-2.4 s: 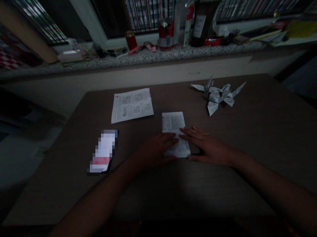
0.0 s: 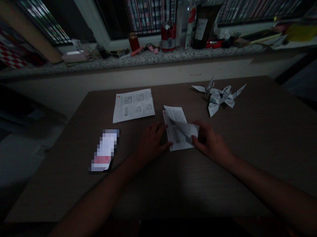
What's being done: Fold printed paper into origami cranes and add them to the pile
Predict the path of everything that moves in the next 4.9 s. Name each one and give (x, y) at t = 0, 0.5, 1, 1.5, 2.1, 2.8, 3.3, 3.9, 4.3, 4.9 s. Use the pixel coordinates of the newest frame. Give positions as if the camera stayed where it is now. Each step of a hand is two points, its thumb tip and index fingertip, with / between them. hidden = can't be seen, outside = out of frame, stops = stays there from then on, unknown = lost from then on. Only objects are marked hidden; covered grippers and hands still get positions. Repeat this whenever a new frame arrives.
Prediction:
printed paper sheet with fold creases: (178, 129) (178, 124) (179, 126) (180, 126) (182, 132) (182, 133) (181, 136) (181, 138) (181, 140) (181, 141)
left hand: (171, 143)/(169, 127) (162, 144)/(167, 131) (162, 146)/(170, 133) (169, 155)/(171, 136) (165, 134)/(166, 131) (165, 135)/(167, 127) (165, 137)/(167, 128) (165, 138)/(166, 125) (164, 143)/(176, 138) (174, 148)/(180, 137)
right hand: (193, 138)/(192, 124) (198, 142)/(193, 128) (203, 140)/(196, 135) (204, 134)/(200, 133) (201, 130)/(201, 131) (198, 133)/(189, 127) (193, 136)/(190, 130) (193, 137)/(187, 130) (193, 140)/(184, 136) (193, 140)/(184, 136)

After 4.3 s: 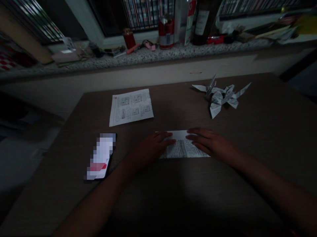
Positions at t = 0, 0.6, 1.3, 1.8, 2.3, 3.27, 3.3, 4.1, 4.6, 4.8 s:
left hand: (164, 147)/(176, 142) (175, 153)/(180, 140) (173, 151)/(179, 138) (176, 151)/(181, 139) stops
right hand: (195, 143)/(185, 139) (195, 144)/(185, 139) (194, 142)/(185, 137) (194, 141)/(185, 137) (194, 141)/(185, 137) (194, 141)/(185, 137) (194, 141)/(185, 137) (189, 146)/(180, 132) (182, 153)/(179, 133) (181, 153)/(180, 132)

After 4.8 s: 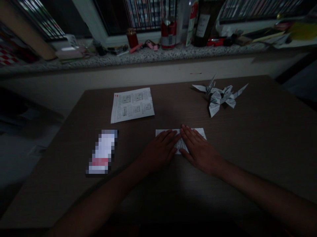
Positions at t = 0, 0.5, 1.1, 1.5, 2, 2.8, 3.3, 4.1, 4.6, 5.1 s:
left hand: (177, 149)/(181, 136) (177, 150)/(180, 136) (170, 149)/(174, 134) (164, 151)/(167, 134) (167, 151)/(169, 135) (167, 151)/(168, 134) (166, 152)/(168, 135) (159, 136)/(158, 126) (161, 137)/(161, 130) (160, 136)/(159, 131)
right hand: (180, 149)/(179, 129) (182, 149)/(181, 129) (199, 149)/(198, 130) (199, 149)/(198, 131) (178, 181)/(169, 155) (207, 167)/(205, 146) (209, 151)/(201, 136) (183, 140)/(180, 128) (189, 135)/(186, 127) (192, 135)/(190, 133)

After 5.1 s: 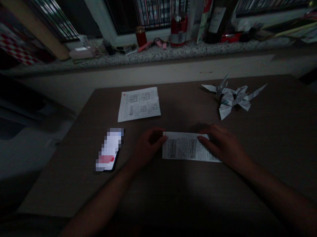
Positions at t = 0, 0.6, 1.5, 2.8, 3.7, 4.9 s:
left hand: (166, 137)/(165, 132) (166, 137)/(165, 136) (166, 136)/(164, 137) (166, 135)/(165, 138) (165, 136)/(165, 138) (163, 152)/(167, 143)
right hand: (200, 138)/(198, 136) (200, 139)/(196, 135) (203, 137)/(201, 135) (174, 174)/(165, 155) (175, 178)/(163, 160) (175, 178)/(163, 159)

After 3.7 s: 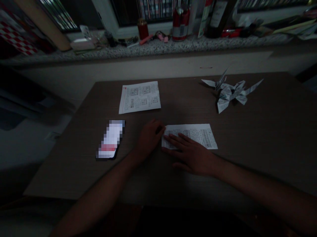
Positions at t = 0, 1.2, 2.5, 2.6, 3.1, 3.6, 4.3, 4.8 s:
left hand: (164, 128)/(164, 130) (162, 142)/(166, 134) (153, 140)/(163, 134) (154, 140)/(164, 133) (163, 145)/(169, 132) (163, 145)/(169, 132) (167, 148)/(168, 131) (166, 147)/(168, 131)
right hand: (173, 166)/(162, 150) (172, 166)/(162, 148) (174, 165)/(163, 149) (173, 165)/(163, 149) (174, 166)/(163, 148) (173, 177)/(166, 146) (178, 173)/(173, 145) (197, 170)/(194, 145)

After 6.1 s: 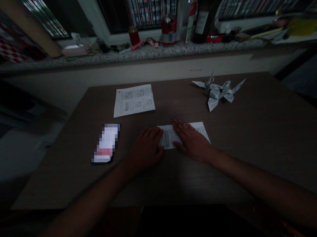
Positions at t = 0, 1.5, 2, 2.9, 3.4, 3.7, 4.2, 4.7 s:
printed paper sheet with fold creases: (182, 136) (182, 135) (182, 135) (182, 135) (178, 131) (173, 125) (173, 126) (170, 127)
left hand: (163, 146)/(165, 132) (174, 144)/(174, 129) (175, 145)/(175, 129) (177, 146)/(175, 129) (176, 143)/(170, 127) (172, 139)/(166, 127) (168, 140)/(169, 129) (171, 146)/(173, 134)
right hand: (174, 143)/(172, 125) (197, 140)/(197, 121) (188, 142)/(186, 122) (193, 141)/(192, 123) (192, 140)/(188, 124) (185, 138)/(178, 131) stops

